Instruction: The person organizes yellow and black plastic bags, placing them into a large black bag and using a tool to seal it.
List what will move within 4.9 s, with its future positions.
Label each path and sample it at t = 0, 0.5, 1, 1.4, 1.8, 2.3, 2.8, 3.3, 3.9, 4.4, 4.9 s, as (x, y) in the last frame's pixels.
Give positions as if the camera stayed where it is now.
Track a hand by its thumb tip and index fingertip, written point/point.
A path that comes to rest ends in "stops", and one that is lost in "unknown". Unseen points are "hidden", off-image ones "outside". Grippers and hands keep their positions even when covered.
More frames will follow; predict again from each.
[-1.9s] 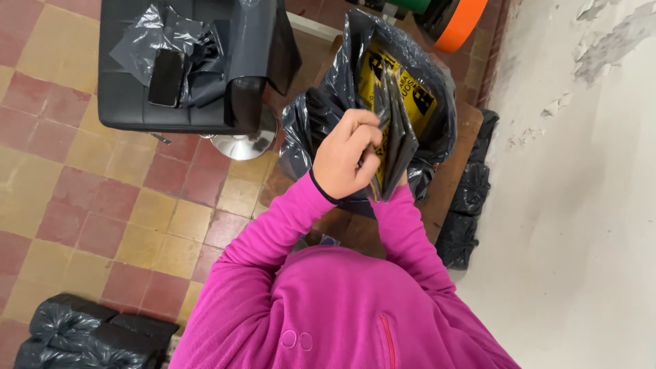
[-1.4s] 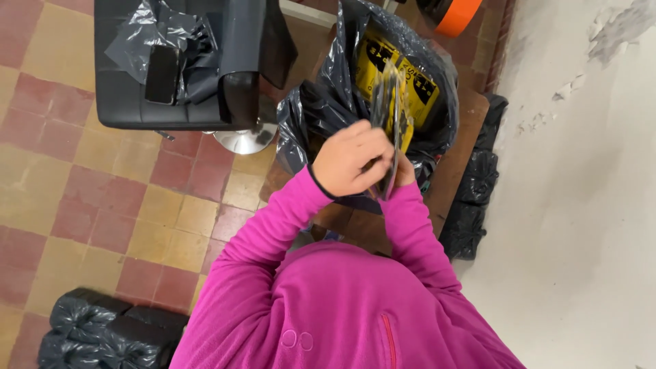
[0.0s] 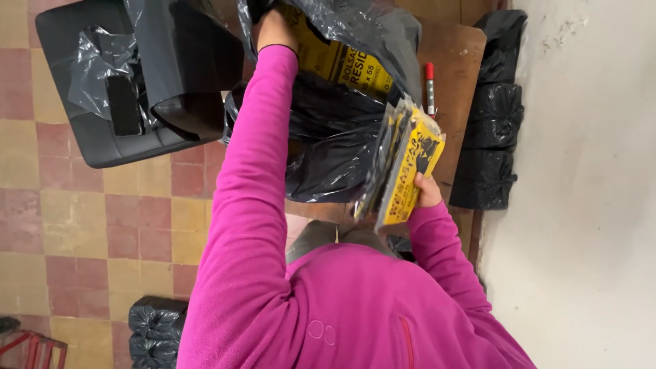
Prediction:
stack of yellow trash bag packs: (403, 164) (369, 148) (297, 157) (267, 172) (288, 161) (304, 148) (348, 182) (343, 201) (350, 205) (359, 241) (347, 199)
small black plastic bag: (328, 149) (328, 149) (328, 149) (328, 149) (328, 149) (328, 149) (328, 149) (328, 149) (328, 149) (328, 149) (302, 139)
left hand: (285, 23)/(284, 14) (339, 149)/(319, 143) (304, 145)/(304, 124) (311, 156)/(310, 133) (328, 175)/(324, 142) (339, 165)/(319, 140) (359, 159)/(370, 141) (340, 180)/(357, 175) (339, 186)/(359, 180) (368, 234)/(369, 201) (318, 147)/(314, 143)
right hand: (418, 174)/(404, 156) (408, 145)/(390, 123) (370, 114)/(370, 87) (330, 131)/(361, 94) (377, 116)/(379, 85) (382, 120)/(371, 97) (394, 203)/(432, 169) (403, 189)/(403, 179) (417, 194)/(417, 180) (380, 239)/(362, 209) (385, 194)/(360, 175)

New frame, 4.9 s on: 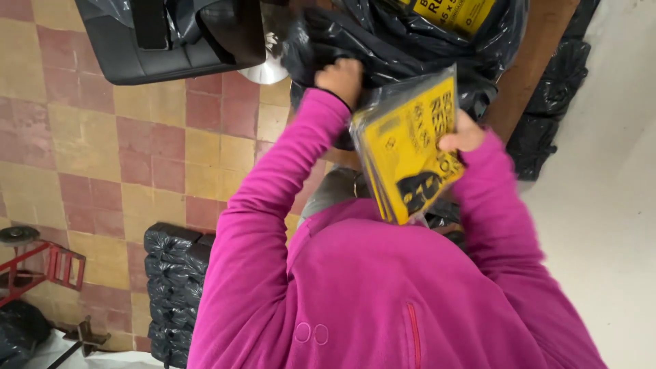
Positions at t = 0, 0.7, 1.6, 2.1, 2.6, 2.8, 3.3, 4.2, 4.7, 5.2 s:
stack of yellow trash bag packs: (410, 146) (376, 103) (362, 80) (354, 90) stops
stack of yellow trash bag packs: hidden hidden hidden hidden hidden hidden (381, 4) (436, 67) (464, 92) (464, 108)
small black plastic bag: (343, 67) (359, 102) (397, 113) (426, 113) stops
left hand: (360, 79)/(355, 73) (329, 124)/(313, 87) (369, 13)/(353, 8) outside outside outside outside (410, 138)/(416, 99) (440, 189)/(427, 180) (439, 182)/(442, 180)
right hand: (441, 143)/(413, 117) (396, 100)/(392, 88) (367, 82)/(372, 62) outside outside outside (454, 4)/(441, 4) (425, 66)/(414, 52) (442, 115)/(433, 91) (426, 125)/(420, 104)

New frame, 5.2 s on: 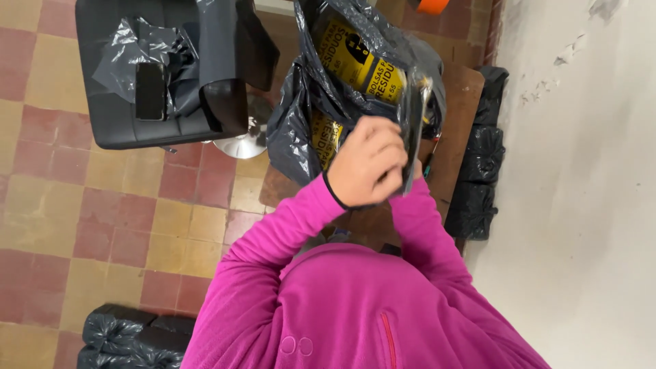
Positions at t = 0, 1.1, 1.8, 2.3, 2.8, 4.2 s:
stack of yellow trash bag packs: (412, 128) (437, 154) (377, 141) (370, 137) (385, 140) (363, 219)
right hand: (388, 155)/(381, 141) (433, 176)/(420, 164) (410, 137)/(392, 126) (413, 139)/(394, 124) (393, 147)/(396, 145) (394, 224)/(408, 200)

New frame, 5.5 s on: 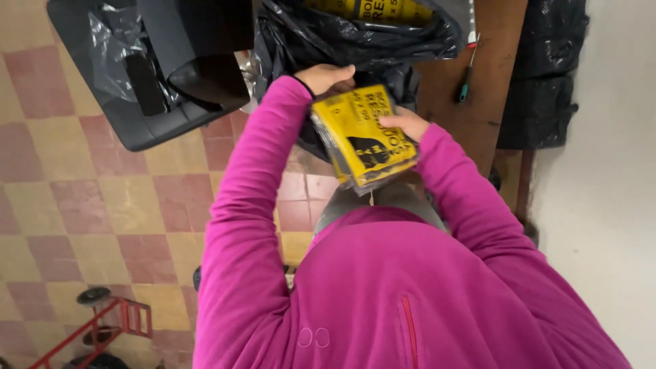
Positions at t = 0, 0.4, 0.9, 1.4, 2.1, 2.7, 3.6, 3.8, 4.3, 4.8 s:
stack of yellow trash bag packs: (366, 135) (396, 110) (386, 95) (402, 102) (402, 102) (331, 76) (364, 72) (361, 68) (368, 80) (369, 68)
small black plastic bag: (333, 103) (305, 92) (334, 96) (359, 103) (354, 104) (366, 98) (385, 96) (396, 90) (392, 106) (371, 106)
left hand: (352, 70)/(351, 80) (361, 100)/(354, 120) (380, 170)/(377, 166) (394, 165)/(399, 158) (395, 173)/(382, 140) (308, 107)/(306, 109) (306, 102)/(299, 102) (319, 81)/(313, 81) (278, 111)/(277, 103) unknown
right hand: (380, 121)/(367, 110) (409, 109)/(412, 88) (389, 93)/(401, 75) (427, 99)/(449, 77) (382, 72)/(385, 30) (412, 36)/(416, 37) (489, 67)/(476, 54) (488, 37)/(487, 34) (517, 82)/(523, 78) (379, 139)/(380, 85)

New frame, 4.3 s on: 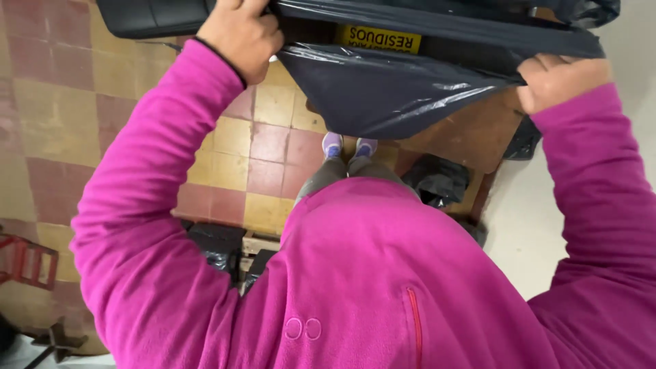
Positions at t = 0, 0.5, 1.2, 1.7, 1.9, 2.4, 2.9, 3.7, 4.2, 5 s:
stack of yellow trash bag packs: (379, 39) (385, 24) hidden hidden hidden hidden hidden hidden hidden hidden
small black plastic bag: (400, 77) (378, 72) (363, 72) (348, 84) (345, 85) (328, 67) (323, 57) (293, 67) (306, 78) (328, 77)
green and black screwdriver: (509, 67) (509, 67) (509, 67) hidden hidden hidden (543, 61) (321, 19) (337, 145) (436, 126)
right hand: (531, 81)/(538, 77) (376, 112)/(395, 48) (365, 84)/(371, 61) (354, 79)/(365, 70) (344, 85)/(354, 79) (500, 73)/(515, 73) (522, 93)/(539, 78) (338, 21)/(348, 12) (350, 161)/(366, 150) (428, 131)/(443, 126)

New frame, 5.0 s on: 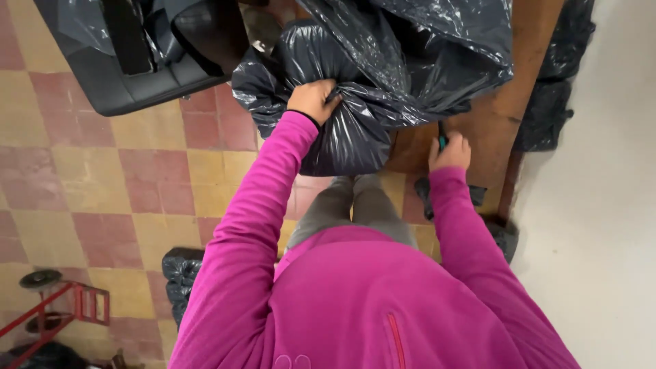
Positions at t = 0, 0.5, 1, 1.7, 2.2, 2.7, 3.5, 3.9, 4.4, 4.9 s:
small black plastic bag: (330, 100) (325, 99) (344, 100) (346, 106) (345, 107) (353, 112) (363, 110) (357, 112) (323, 121) (330, 115)
green and black screwdriver: (442, 135) (458, 130) (458, 130) (458, 130) (458, 130) (458, 130) (458, 130) (458, 130) hidden hidden
left hand: (342, 98)/(333, 95) (342, 104)/(334, 95) (330, 106)/(341, 94) (328, 112)/(334, 91) (344, 124)/(339, 108) (342, 115)/(328, 110) (347, 113)/(305, 72) (344, 111)/(312, 106) (363, 147)/(360, 151) (374, 152)/(362, 142)
right hand: (436, 139)/(450, 133) (351, 143)/(359, 121) (357, 121)/(358, 99) (356, 103)/(366, 106) (377, 117)/(377, 114) (370, 110)/(380, 106) (381, 113)/(389, 86) (389, 110)/(384, 130) (331, 96)/(334, 116) (335, 114)/(337, 117)

